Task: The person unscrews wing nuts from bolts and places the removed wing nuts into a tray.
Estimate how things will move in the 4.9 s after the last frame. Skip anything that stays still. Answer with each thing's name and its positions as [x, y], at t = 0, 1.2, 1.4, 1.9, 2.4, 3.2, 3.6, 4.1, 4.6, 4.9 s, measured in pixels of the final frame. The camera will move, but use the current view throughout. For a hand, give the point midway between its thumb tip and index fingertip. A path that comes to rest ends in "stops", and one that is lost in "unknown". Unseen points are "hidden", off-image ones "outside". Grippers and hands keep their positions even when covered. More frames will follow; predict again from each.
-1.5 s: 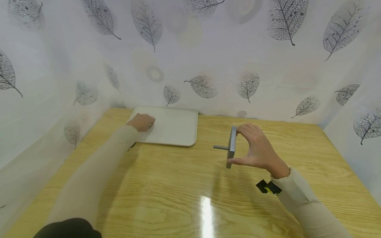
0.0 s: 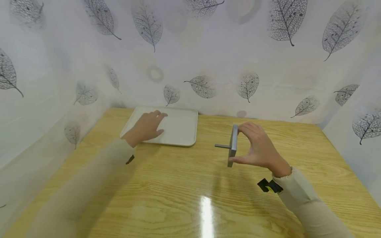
gray metal plate with bolt: [232, 145] [230, 145] [229, 144] [227, 143] [225, 142] [220, 142] [220, 143] [224, 139] [232, 133] [235, 131]
left hand: [165, 123] [232, 153] [233, 153] [232, 152] [229, 149] [220, 150] [216, 149] [218, 144] [225, 140] [228, 137]
right hand: [231, 146] [228, 146] [227, 146] [224, 145] [224, 144] [227, 139] [228, 141] [232, 139] [239, 134] [240, 133]

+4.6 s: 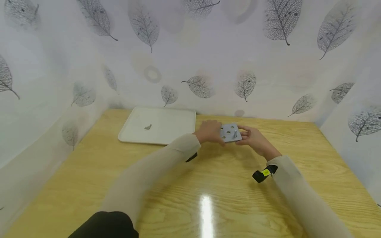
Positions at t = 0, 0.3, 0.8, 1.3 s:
left hand: [223, 140] [226, 136] [226, 134] [227, 132]

